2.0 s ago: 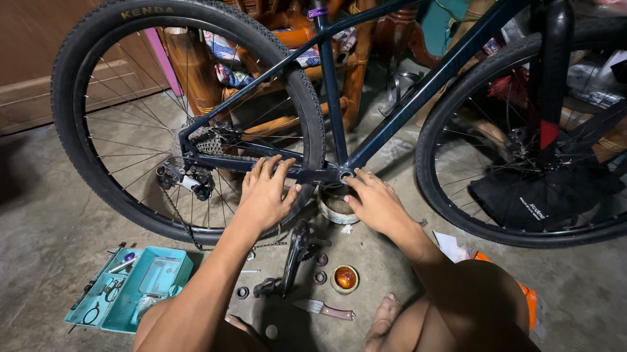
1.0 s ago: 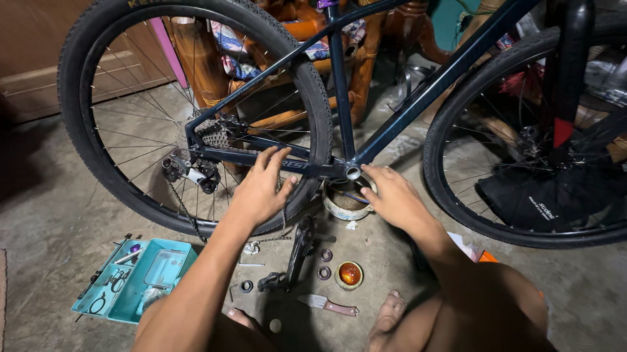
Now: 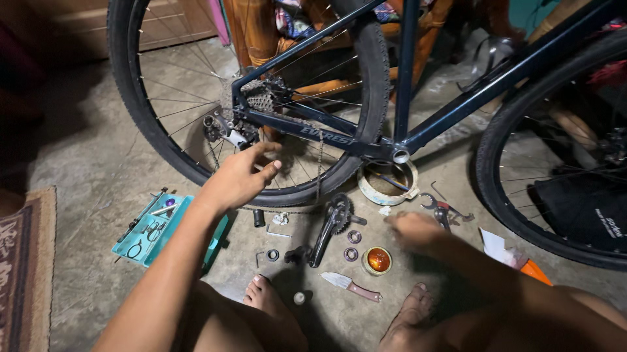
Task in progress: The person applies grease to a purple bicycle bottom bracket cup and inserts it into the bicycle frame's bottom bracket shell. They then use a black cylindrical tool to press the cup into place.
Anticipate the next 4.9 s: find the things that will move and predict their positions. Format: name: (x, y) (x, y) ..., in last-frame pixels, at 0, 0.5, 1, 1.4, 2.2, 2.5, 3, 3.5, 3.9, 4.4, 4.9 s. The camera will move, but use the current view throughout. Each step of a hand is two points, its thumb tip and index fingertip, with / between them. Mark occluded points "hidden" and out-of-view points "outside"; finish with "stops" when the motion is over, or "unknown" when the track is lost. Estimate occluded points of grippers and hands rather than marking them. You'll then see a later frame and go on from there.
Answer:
purple bottom bracket cup: (351, 254) (351, 254) (351, 254) (346, 250) (364, 203) (370, 214) (359, 209) (361, 206) (363, 208) (357, 201) (354, 187)
left hand: (278, 165)/(277, 147) (244, 175)/(246, 165) (237, 182)/(239, 171) (245, 183)/(247, 174) (332, 206)/(341, 201) (350, 209)/(368, 207) (341, 208)/(357, 195) (344, 207)/(360, 192) (346, 207)/(362, 193) (340, 202)/(356, 187) (332, 192)/(348, 173)
right hand: (396, 233)/(388, 222) (360, 260)/(354, 256) (357, 263)/(351, 254) (351, 261)/(347, 244) (361, 224)/(362, 185) (366, 236)/(368, 185) (390, 246)/(382, 239) (390, 276)/(383, 272) (390, 275)/(381, 273) (391, 267)/(385, 260) (404, 186)/(393, 174)

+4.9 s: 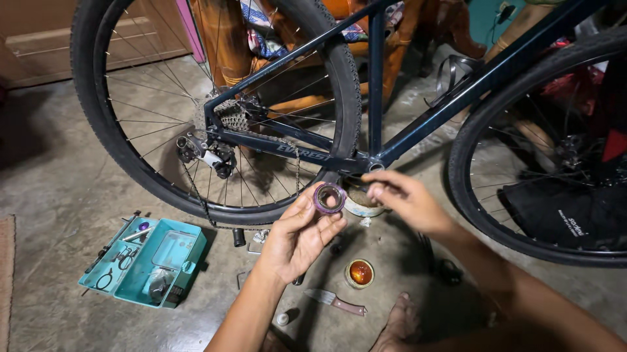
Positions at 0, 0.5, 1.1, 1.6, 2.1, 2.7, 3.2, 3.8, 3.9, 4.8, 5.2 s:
purple bottom bracket cup: (329, 198) (355, 197) (381, 207) (383, 211) (383, 209) (381, 207) (373, 200) (387, 214) stops
left hand: (310, 203)/(324, 184) (333, 208)/(345, 183) (356, 215)/(375, 191) (361, 217)/(371, 193) (364, 224)/(367, 194) (379, 242)/(359, 183) (381, 229)/(357, 183) (390, 243)/(360, 189) (388, 244)/(357, 188) (384, 247)/(352, 192) (382, 249)/(359, 197)
right hand: (379, 194)/(369, 182) (396, 257)/(390, 199) (404, 260)/(402, 202) (417, 259)/(417, 197) (405, 264)/(408, 204) (394, 276)/(402, 201) (386, 287)/(394, 213) (392, 269)/(401, 200) (393, 269)/(402, 199) (399, 279)/(415, 216) (390, 261)/(410, 198)

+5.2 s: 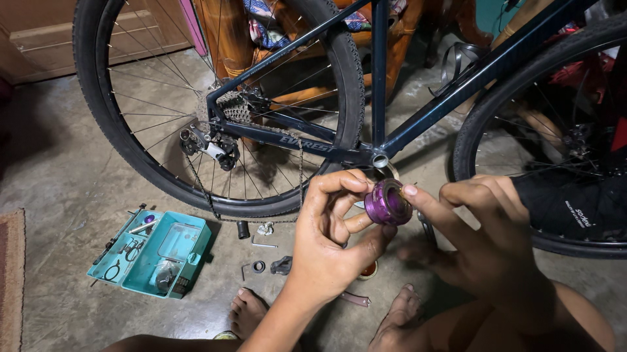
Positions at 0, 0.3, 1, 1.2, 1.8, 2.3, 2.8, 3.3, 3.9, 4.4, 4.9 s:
purple bottom bracket cup: (388, 202) (383, 201) (340, 177) (303, 171) (235, 176) (205, 182) (201, 179) (213, 175) (262, 185) (302, 189) (358, 209)
black ring-shaped bearing cap: (259, 266) (259, 266) (259, 266) hidden hidden hidden hidden (279, 221) (310, 211) (356, 198) (383, 204)
left hand: (384, 241)/(360, 189) (385, 236)/(354, 189) (340, 201)/(304, 159) (287, 189)/(269, 156) (217, 189)/(228, 168) (186, 196)/(196, 175) (183, 193)/(193, 172) (194, 190)/(205, 169) (245, 196)/(255, 175) (285, 199)/(294, 174) (336, 214)/(352, 192)
right hand: (392, 253)/(412, 189) (389, 251)/(412, 200) (382, 237)/(391, 207) (369, 234)/(366, 217) (273, 263)/(273, 258) (238, 249)/(234, 226) (267, 249)/(263, 239) (289, 218)/(280, 212) (325, 209)/(310, 197) (378, 213)/(378, 195) (398, 225)/(401, 210)

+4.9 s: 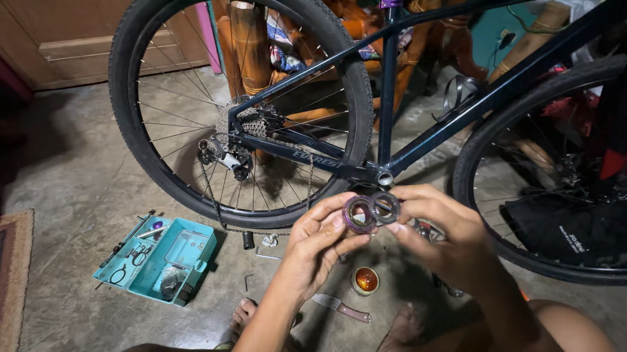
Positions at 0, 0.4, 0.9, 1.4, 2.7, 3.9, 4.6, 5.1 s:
purple bottom bracket cup: (360, 214) (369, 225) (368, 233) (372, 236) (364, 228) (374, 221) stops
black ring-shaped bearing cap: (384, 207) (383, 223) (380, 233) (380, 236) (367, 229) (375, 224) stops
left hand: (339, 218)/(354, 199) (349, 228)/(363, 207) (356, 236)/(364, 214) (359, 237)/(372, 216) (364, 240)/(365, 210) (370, 225)/(371, 196) stops
right hand: (396, 229)/(399, 216) (394, 245)/(394, 229) (392, 257)/(392, 244) (392, 258)/(389, 240) (401, 242)/(397, 231) (392, 224)/(379, 203) stops

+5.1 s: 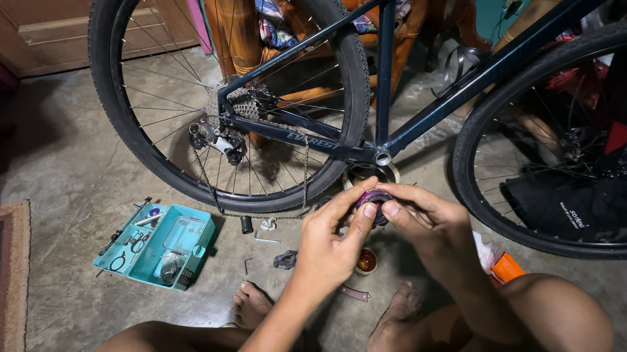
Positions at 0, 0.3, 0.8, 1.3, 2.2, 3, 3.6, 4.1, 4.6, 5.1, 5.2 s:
purple bottom bracket cup: (375, 205) (377, 201) (379, 203) (371, 215) (386, 216) (396, 221) (394, 223) (391, 204) (388, 205) (342, 214) (329, 216)
black ring-shaped bearing cap: (377, 208) (376, 201) (378, 204) (371, 215) (383, 217) (388, 225) (386, 227) (385, 206) (382, 206) (341, 216) hidden
left hand: (372, 208)/(372, 180) (379, 220)/(371, 173) (368, 204)/(373, 181) (375, 209)/(365, 199) (391, 239)/(381, 201) (374, 214)/(384, 198) (374, 215)/(383, 202) (369, 239)/(385, 220) (363, 234)/(385, 214) (295, 201)/(297, 178) (286, 201)/(286, 182)
right hand: (389, 207)/(381, 188) (395, 203)/(385, 184) (388, 219)/(382, 188) (374, 241)/(374, 194) (390, 240)/(386, 197) (397, 245)/(397, 199) (390, 243)/(394, 201) (389, 229)/(388, 182) (387, 229)/(382, 184) (349, 232)/(338, 198) (339, 230)/(326, 200)

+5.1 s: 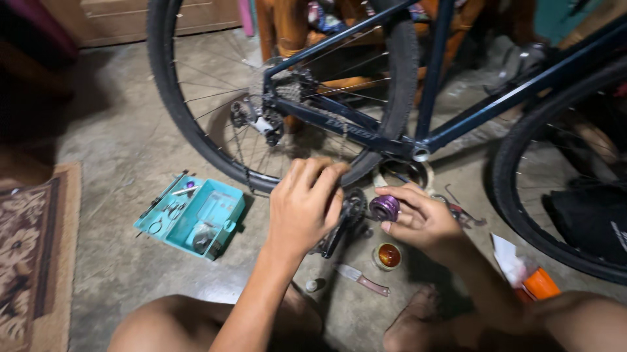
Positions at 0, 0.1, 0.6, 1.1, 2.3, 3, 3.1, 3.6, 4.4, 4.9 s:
purple bottom bracket cup: (385, 208) (368, 209) (314, 241) hidden (296, 265) stops
purple bottom bracket cup: (366, 232) (366, 232) (366, 232) (366, 232) (366, 232) hidden hidden hidden (382, 219) (388, 205)
left hand: (337, 190)/(343, 167) (328, 190)/(331, 170) (276, 178)/(277, 164) (258, 165)/(258, 151) (311, 168)/(315, 159) (353, 246)/(363, 226) (352, 244)/(364, 224) (349, 241)/(362, 228) (386, 228)/(383, 208) (396, 214)/(389, 191)
right hand: (387, 227)/(378, 191) (374, 225)/(362, 192) (317, 240)/(309, 235) (304, 262)/(299, 258) (398, 243)/(398, 236) (396, 269)/(386, 255) (395, 272)/(385, 255) (390, 278)/(379, 259) (390, 273)/(385, 270) (402, 260)/(394, 246)

